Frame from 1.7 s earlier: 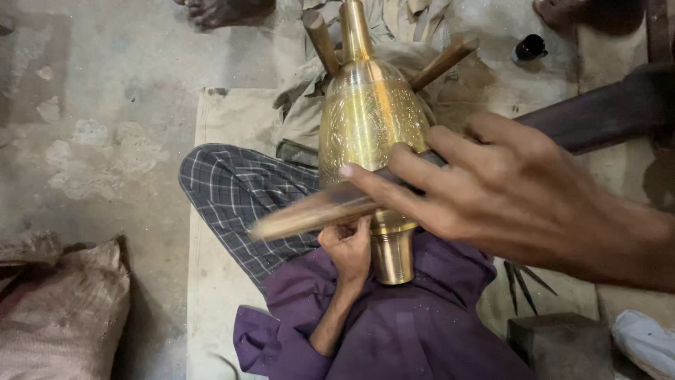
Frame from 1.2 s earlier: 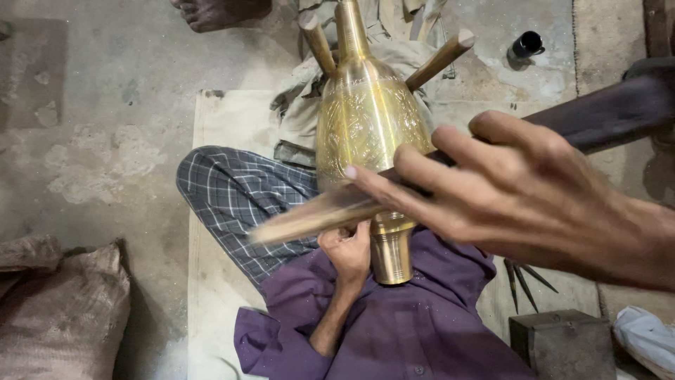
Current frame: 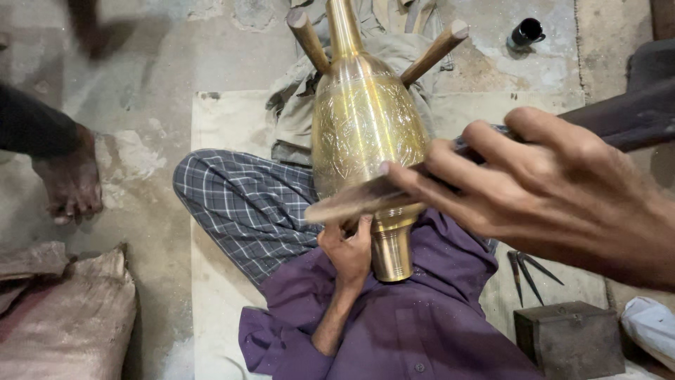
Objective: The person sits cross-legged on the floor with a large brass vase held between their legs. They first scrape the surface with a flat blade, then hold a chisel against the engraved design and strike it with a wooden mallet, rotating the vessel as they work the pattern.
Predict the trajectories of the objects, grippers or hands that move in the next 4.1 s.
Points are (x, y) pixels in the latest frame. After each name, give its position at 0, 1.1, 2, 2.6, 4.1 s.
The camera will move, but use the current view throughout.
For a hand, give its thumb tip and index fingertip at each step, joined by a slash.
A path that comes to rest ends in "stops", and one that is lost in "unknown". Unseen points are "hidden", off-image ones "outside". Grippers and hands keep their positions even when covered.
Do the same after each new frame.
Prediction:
flat wooden mallet stick: (496, 153) (484, 168) (513, 163) (520, 160) (527, 172)
left hand: (365, 212)/(352, 202) (363, 212)/(350, 203) (367, 214)/(355, 203) (373, 211)/(362, 201) (380, 207)/(370, 197)
right hand: (470, 171)/(407, 162) (463, 179)/(408, 161) (497, 183)/(444, 165) (520, 170)/(459, 158) (529, 178)/(481, 157)

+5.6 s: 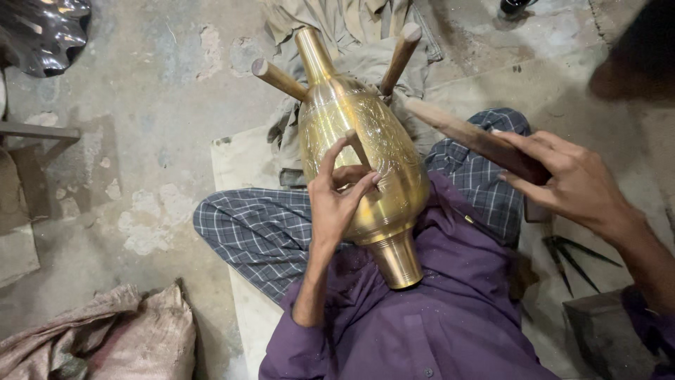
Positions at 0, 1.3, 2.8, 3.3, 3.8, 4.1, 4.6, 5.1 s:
flat wooden mallet stick: (501, 154) (514, 112) (507, 122) (517, 127) (517, 134) (499, 100) (501, 97) (503, 108)
small engraving chisel: (363, 157) (375, 153) (383, 156) (390, 158) (392, 161) (391, 162) (394, 163) (398, 167)
left hand: (372, 176)/(346, 139) (376, 172)/(369, 139) (384, 176)/(378, 143) (388, 180)/(383, 146) (387, 182)/(388, 144) (387, 184)/(388, 149) (390, 186)/(391, 150) (392, 190)/(395, 153)
right hand: (505, 183)/(500, 133) (512, 136)/(484, 85) (514, 146)/(476, 102) (520, 147)/(487, 107) (516, 154)/(493, 106) (517, 156)/(509, 99) (505, 162)/(496, 117) (509, 167)/(500, 128)

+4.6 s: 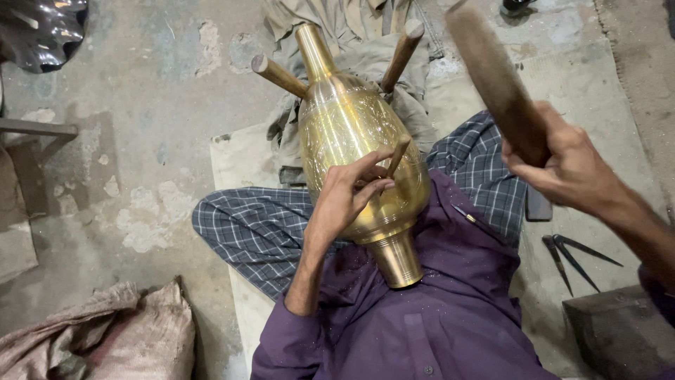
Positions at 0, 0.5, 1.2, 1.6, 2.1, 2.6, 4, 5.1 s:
flat wooden mallet stick: (503, 95) (504, 106) (508, 129) (507, 154) (510, 152) (505, 155) (461, 140) (440, 130)
small engraving chisel: (394, 161) (398, 165) (397, 170) (395, 170) (394, 174) (372, 174) (371, 181) (373, 186)
left hand: (391, 185)/(392, 148) (392, 188)/(395, 152) (388, 192)/(392, 154) (388, 192)/(390, 156) (386, 194)/(391, 158) (375, 194)/(366, 162) (377, 198)/(367, 169) (378, 202)/(368, 170)
right hand: (506, 161)/(497, 116) (510, 165)/(502, 127) (512, 167)/(504, 127) (517, 172)/(504, 137) (513, 167)/(507, 133) (510, 171)/(475, 134) (470, 139)/(439, 119) (479, 149)/(444, 119)

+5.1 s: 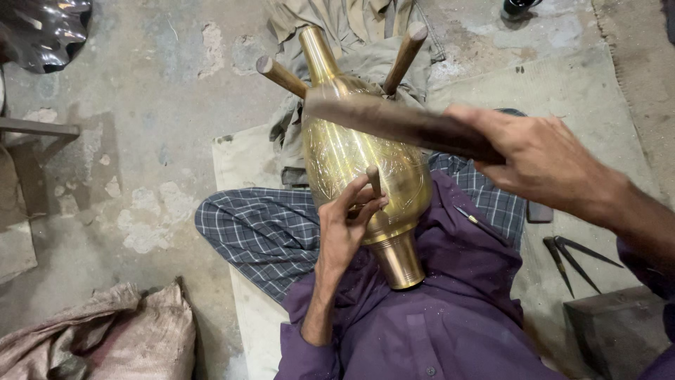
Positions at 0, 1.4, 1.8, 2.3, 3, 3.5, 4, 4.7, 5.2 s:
engraved brass vase: (365, 156) (365, 156) (365, 156) (365, 156) (365, 156) (365, 156) (366, 156) (345, 155) (338, 152)
flat wooden mallet stick: (443, 131) (466, 168) (469, 162) (484, 171) (492, 130) (471, 152) (452, 169) (417, 193) (400, 203)
small engraving chisel: (376, 187) (385, 200) (390, 201) (401, 204) (280, 196) (287, 187) (292, 178) (270, 122) (263, 109)
left hand: (380, 203)/(371, 171) (384, 212)/(384, 188) (386, 214)/(387, 192) (390, 220)/(398, 198) (302, 203)/(277, 187) (283, 181)/(288, 173) (278, 170)/(297, 170) (262, 107)/(280, 117) (258, 86)/(276, 98)
right hand: (481, 151)/(447, 121) (486, 167)/(469, 146) (482, 184)/(475, 149) (479, 190)/(482, 162) (495, 181)/(499, 139) (470, 199)/(458, 167) (437, 201)/(434, 181) (395, 214)/(396, 196) (372, 221)/(381, 204)

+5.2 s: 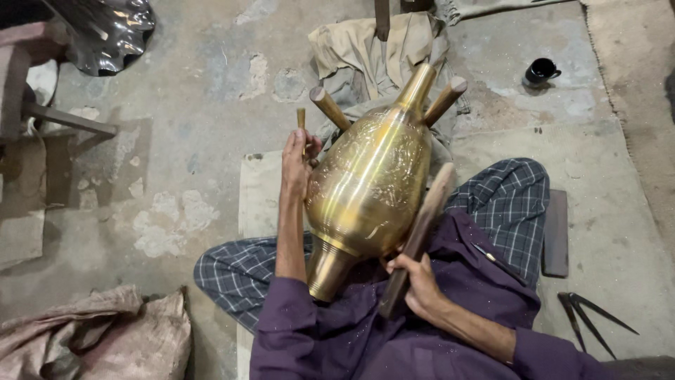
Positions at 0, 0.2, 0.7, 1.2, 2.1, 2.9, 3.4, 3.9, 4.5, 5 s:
flat wooden mallet stick: (418, 239) (411, 241) (464, 231) (482, 180) (458, 148) (470, 115) (456, 111) (451, 110) (455, 117) (457, 116)
small engraving chisel: (302, 133) (303, 132) (275, 165) (313, 176) (340, 162) (349, 162) (349, 161) (350, 161) (347, 165) (346, 166)
left hand: (301, 112)/(315, 125) (303, 112)/(316, 125) (280, 163)/(288, 157) (330, 183)/(309, 159) (346, 181)/(335, 151) (351, 184)/(344, 152) (353, 184)/(345, 152) (354, 185)/(343, 154) (353, 188)/(342, 157) (353, 189)/(340, 160)
right hand: (389, 253)/(398, 238) (380, 255)/(389, 239) (446, 250)/(440, 229) (483, 220)/(483, 188) (475, 171)/(454, 135) (483, 133)/(448, 95) (478, 134)/(445, 96) (477, 137)/(444, 99) (466, 138)/(437, 99) (466, 133)/(448, 108)

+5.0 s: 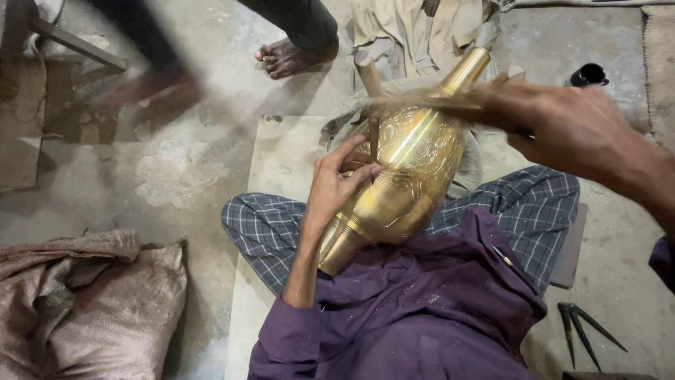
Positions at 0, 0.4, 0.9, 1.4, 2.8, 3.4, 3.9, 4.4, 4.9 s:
flat wooden mallet stick: (501, 109) (491, 97) (484, 101) (484, 96) (484, 110) (499, 116) (505, 116) (495, 117) (488, 120)
small engraving chisel: (373, 142) (372, 147) (365, 150) (361, 154) (359, 162) stops
left hand: (377, 168)/(367, 135) (376, 169)/(368, 136) (370, 171)/(360, 140) (368, 174)/(358, 143) (372, 180)/(355, 151) (369, 182)/(352, 156) stops
right hand: (506, 128)/(494, 98) (506, 131)/(482, 86) (503, 129)/(479, 86) (505, 121)/(473, 81) (494, 125)/(459, 82) (499, 127)/(457, 88) (500, 123)/(454, 92) (491, 117)/(445, 92) (483, 119)/(442, 99)

